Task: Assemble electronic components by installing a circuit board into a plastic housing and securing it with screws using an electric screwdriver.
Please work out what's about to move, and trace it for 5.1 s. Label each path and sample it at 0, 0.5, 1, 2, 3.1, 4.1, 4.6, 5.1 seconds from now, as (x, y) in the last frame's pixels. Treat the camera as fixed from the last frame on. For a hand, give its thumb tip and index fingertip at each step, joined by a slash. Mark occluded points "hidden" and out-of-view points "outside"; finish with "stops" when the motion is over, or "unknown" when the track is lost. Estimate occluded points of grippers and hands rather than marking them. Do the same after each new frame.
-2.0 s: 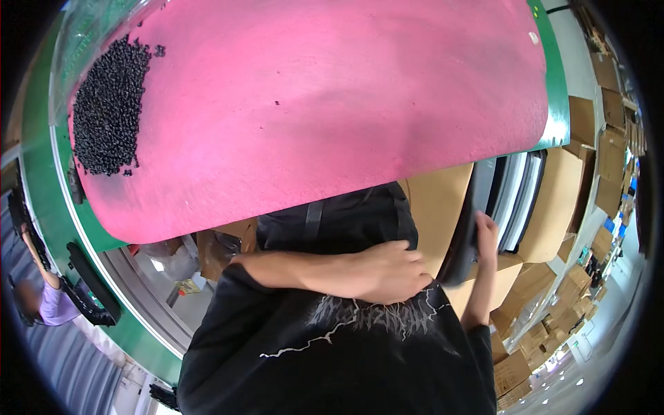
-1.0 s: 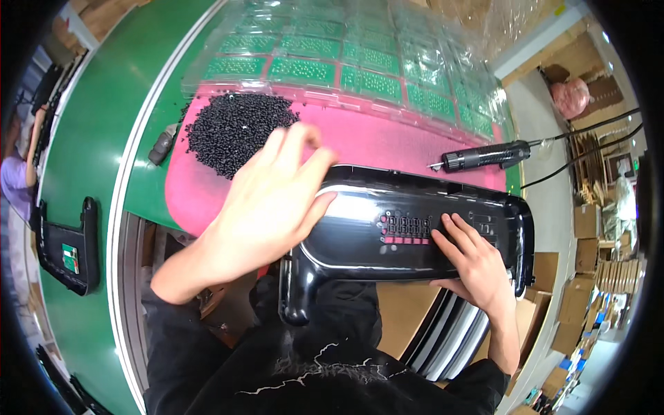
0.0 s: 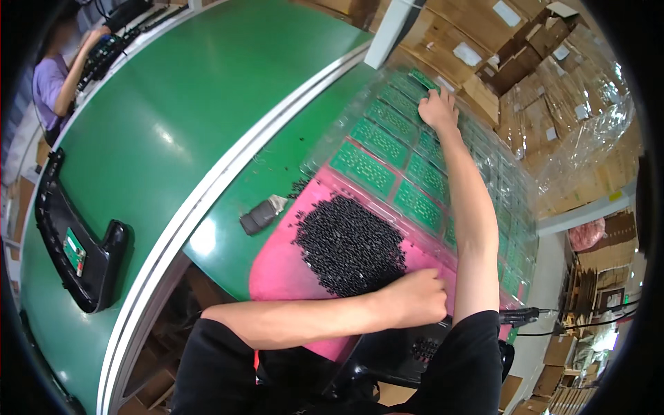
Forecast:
green circuit board: (423, 81) (467, 167) (462, 338) (405, 322) stops
black electric screwdriver: (519, 316) (519, 316) (519, 316) (519, 316) (519, 316) (512, 315) (478, 360) (470, 370)
left hand: (428, 309)/(426, 306) (449, 279)/(465, 271) (416, 311)/(462, 299) (365, 318)/(396, 294) (373, 322)/(401, 295) (391, 225)/(393, 220) (418, 307)/(427, 306) (408, 318)/(419, 312)
right hand: (424, 99)/(433, 90) (487, 170)/(486, 156) (488, 331)/(493, 320) (413, 345)/(435, 323) (421, 351)/(446, 319) (552, 319)/(545, 289) (522, 399)/(531, 359) outside/(518, 384)

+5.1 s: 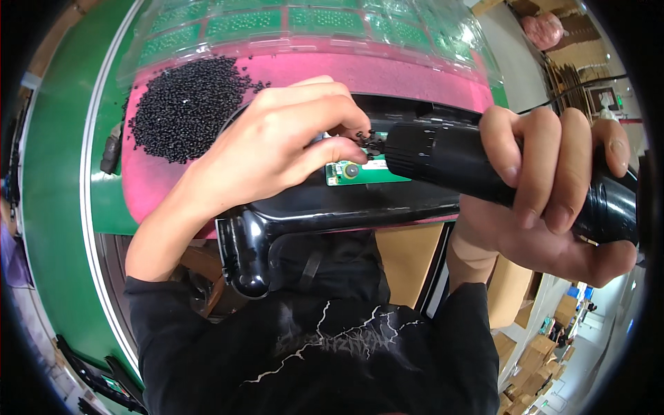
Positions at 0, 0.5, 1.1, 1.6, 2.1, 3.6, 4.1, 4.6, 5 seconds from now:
black electric screwdriver: (508, 171) (505, 148) (493, 134) (486, 120) (490, 150) (452, 111) (484, 138) (485, 168) (510, 167)
left hand: (346, 149)/(354, 128) (338, 141)/(342, 127) (304, 153)/(332, 151) (300, 151)/(329, 149) (361, 152)/(369, 118) (334, 94)/(329, 83) (347, 139)/(345, 125) (344, 153)/(361, 136) (352, 120)/(335, 116)
right hand: (618, 283)/(616, 165) (597, 200)/(546, 104) (571, 155)/(507, 89) (561, 145)/(485, 69) (619, 244)/(603, 121) (517, 115)/(409, 59) (617, 221)/(560, 96) (593, 235)/(546, 137) (581, 205)/(519, 130)

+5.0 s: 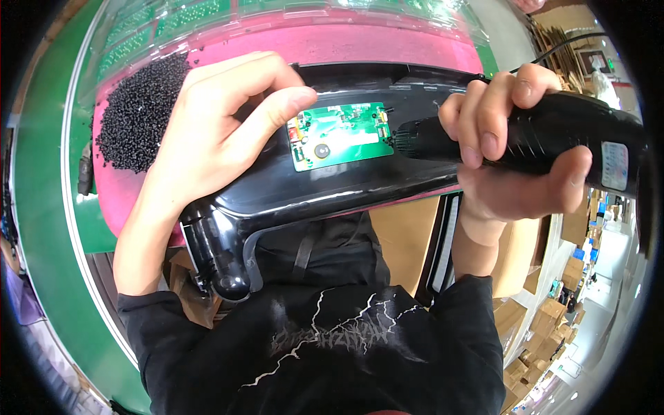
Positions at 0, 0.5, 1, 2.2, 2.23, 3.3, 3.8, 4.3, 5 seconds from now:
black plastic housing: (342, 182) (342, 182) (342, 182) (342, 182) (342, 182) hidden (33, 239) (38, 262) (38, 262)
green circuit board: (340, 136) (340, 136) (340, 136) (340, 136) (340, 136) (16, 220) (37, 250) (44, 264) (44, 264)
black electric screwdriver: (514, 137) (508, 116) (503, 137) (458, 138) (462, 128) (445, 43) stops
clear plastic tray: (275, 12) (275, 12) (275, 12) (275, 12) (275, 12) (275, 12) (275, 12) outside outside
left hand: (310, 98)/(293, 95) (307, 118)/(311, 106) (313, 125)/(316, 106) (297, 85)/(292, 59) (293, 83)/(287, 58) (49, 309)/(36, 285) (41, 281)/(44, 266) (94, 278)/(68, 226) (142, 202)/(130, 206)
right hand: (605, 194)/(523, 91) (577, 135)/(479, 71) unknown

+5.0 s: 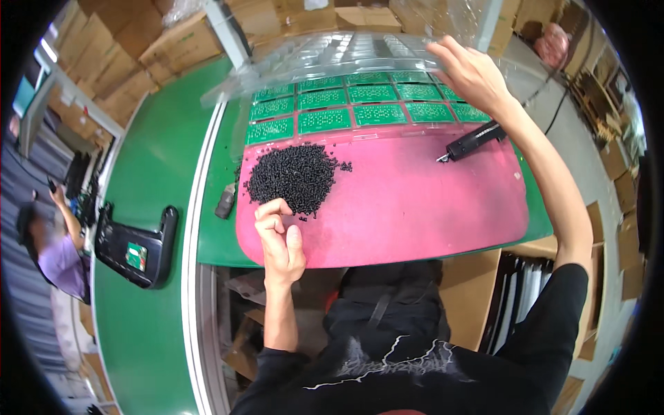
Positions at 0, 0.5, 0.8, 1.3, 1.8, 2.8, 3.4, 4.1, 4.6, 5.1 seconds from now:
clear plastic tray: (342, 60) outside (582, 43) (626, 279) (574, 371) (528, 414) (535, 413) (535, 413) hidden hidden
black plastic housing: hidden hidden (555, 381) (555, 381) (555, 381) (555, 381) (555, 381) (559, 307) (526, 242) (414, 211)
left hand: (295, 224)/(282, 226) (291, 213)/(289, 211) (399, 222)/(400, 216) (477, 249)/(474, 245) (486, 272)/(481, 272) (469, 288)/(467, 289) (451, 292)/(449, 293) (435, 297)/(435, 300) (436, 293)/(445, 281) (367, 213)/(365, 196)

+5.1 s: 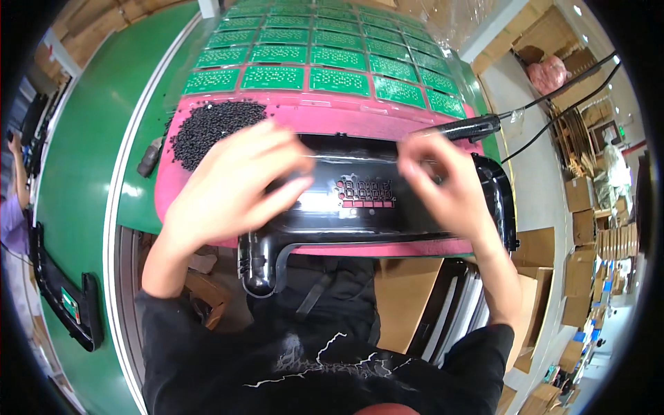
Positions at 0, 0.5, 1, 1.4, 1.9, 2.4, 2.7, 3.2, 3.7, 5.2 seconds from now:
black electric screwdriver: (459, 131) (459, 131) (459, 131) (459, 131) (459, 131) (459, 131) (459, 131) (459, 131) (459, 131) (414, 118)
green circuit board: (339, 82) (339, 82) (338, 79) (358, 114) (353, 211) (335, 186) (330, 185) (327, 185) stops
left hand: (298, 189)/(298, 167) (318, 147)/(323, 131) (320, 139)/(324, 121) (312, 148)/(321, 107) (299, 218)/(332, 169) (286, 203)/(304, 164) (286, 201)/(301, 161) (284, 204)/(298, 161) (280, 201)/(293, 161) (292, 140)/(297, 131)
right hand: (403, 169)/(401, 148) (346, 72)/(339, 54) (345, 72)/(341, 61) (375, 139)/(354, 118) (400, 197)/(399, 188) (372, 212)/(377, 170) (371, 211)/(371, 171) (369, 210)/(369, 171) (367, 207)/(367, 169) (461, 88)/(416, 52)

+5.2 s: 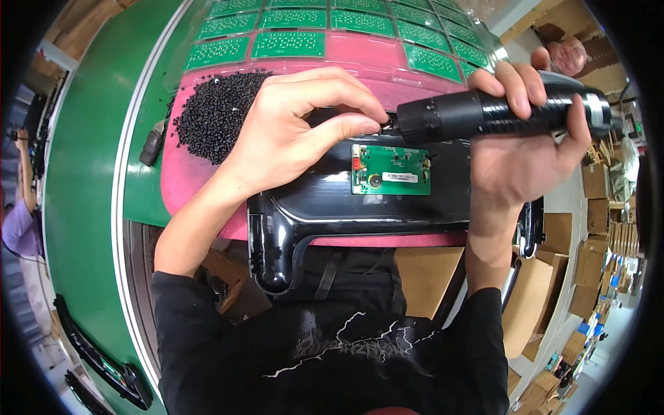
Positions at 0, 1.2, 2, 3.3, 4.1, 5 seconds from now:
black electric screwdriver: (503, 112) (501, 167) (508, 152) (504, 176) (460, 125) (494, 158)
left hand: (366, 127)/(375, 115) (362, 155)/(375, 139) (358, 186)/(359, 174) (377, 168)/(378, 164) (361, 132)/(357, 127) (373, 151)/(378, 143)
right hand: (584, 113)/(539, 48) (606, 203)/(572, 135) (581, 161)/(525, 110) (627, 256)/(611, 177) (550, 135)/(455, 80) (609, 201)/(580, 144)

